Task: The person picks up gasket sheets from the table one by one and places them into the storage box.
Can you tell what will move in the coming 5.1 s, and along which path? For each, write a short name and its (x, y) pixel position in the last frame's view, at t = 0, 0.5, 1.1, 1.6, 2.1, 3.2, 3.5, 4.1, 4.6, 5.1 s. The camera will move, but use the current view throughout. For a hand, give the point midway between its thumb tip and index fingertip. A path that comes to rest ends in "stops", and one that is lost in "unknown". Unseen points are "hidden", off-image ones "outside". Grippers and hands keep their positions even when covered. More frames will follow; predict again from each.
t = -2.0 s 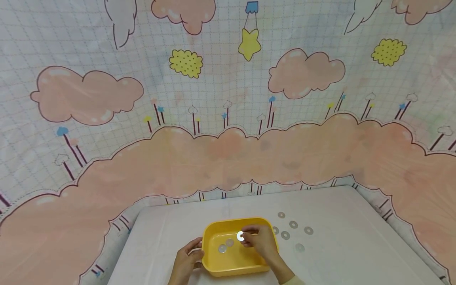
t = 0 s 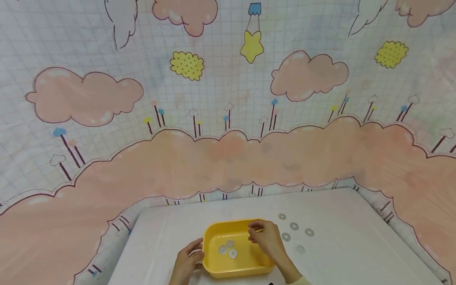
right hand: (244, 229) (259, 227) (282, 226) (300, 225) (312, 228) (309, 232) (308, 233) (308, 236) (310, 235) (313, 233)

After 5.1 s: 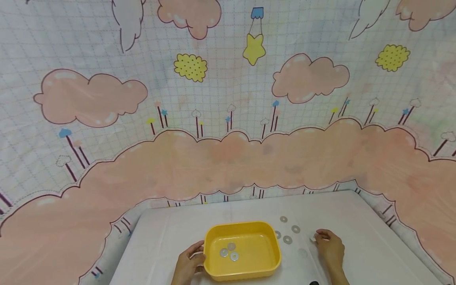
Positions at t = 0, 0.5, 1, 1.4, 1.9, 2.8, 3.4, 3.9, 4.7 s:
round metal gasket: (313, 238) (311, 231) (297, 227) (284, 223) (271, 224) (248, 235) (243, 239) (243, 244) (243, 246)
right hand: (313, 233) (310, 230) (296, 224) (283, 221) (269, 220) (245, 232) (241, 237) (240, 241) (246, 233)

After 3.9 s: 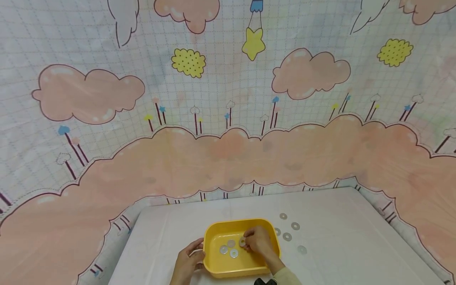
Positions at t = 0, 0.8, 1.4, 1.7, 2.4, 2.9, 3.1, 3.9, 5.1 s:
right hand: (240, 239) (245, 230) (256, 223) (268, 221) (297, 230) (302, 238) (303, 240) (298, 246) (297, 248)

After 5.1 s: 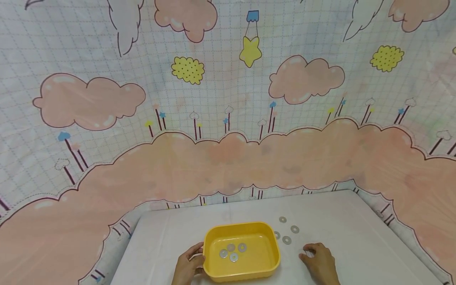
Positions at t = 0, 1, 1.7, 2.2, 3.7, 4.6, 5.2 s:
round metal gasket: (302, 253) (303, 252) (302, 246) (298, 240) (260, 235) (242, 247) (244, 257)
right hand: (297, 252) (297, 252) (299, 245) (295, 238) (256, 232) (238, 245) (241, 254)

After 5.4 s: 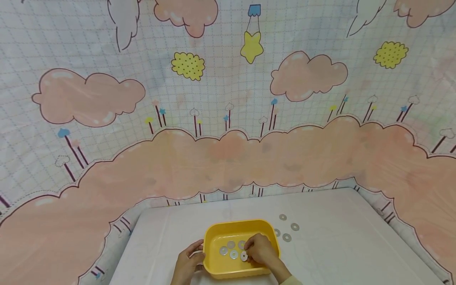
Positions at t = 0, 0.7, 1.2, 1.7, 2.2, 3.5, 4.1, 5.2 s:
right hand: (241, 252) (244, 235) (253, 226) (272, 219) (290, 218) (294, 222) stops

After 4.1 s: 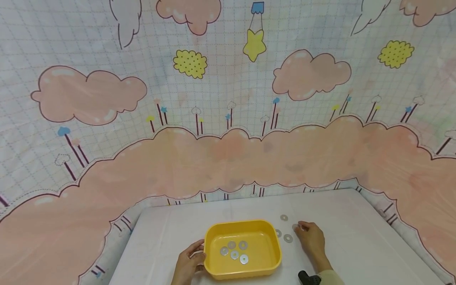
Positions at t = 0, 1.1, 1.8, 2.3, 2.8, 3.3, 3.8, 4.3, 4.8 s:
round metal gasket: (296, 227) (299, 226) (302, 229) (299, 223) (286, 219) (273, 224) (257, 232) (244, 238) (233, 248)
right hand: (293, 224) (294, 226) (301, 224) (296, 219) (285, 216) (271, 221) (255, 228) (240, 234) (229, 245)

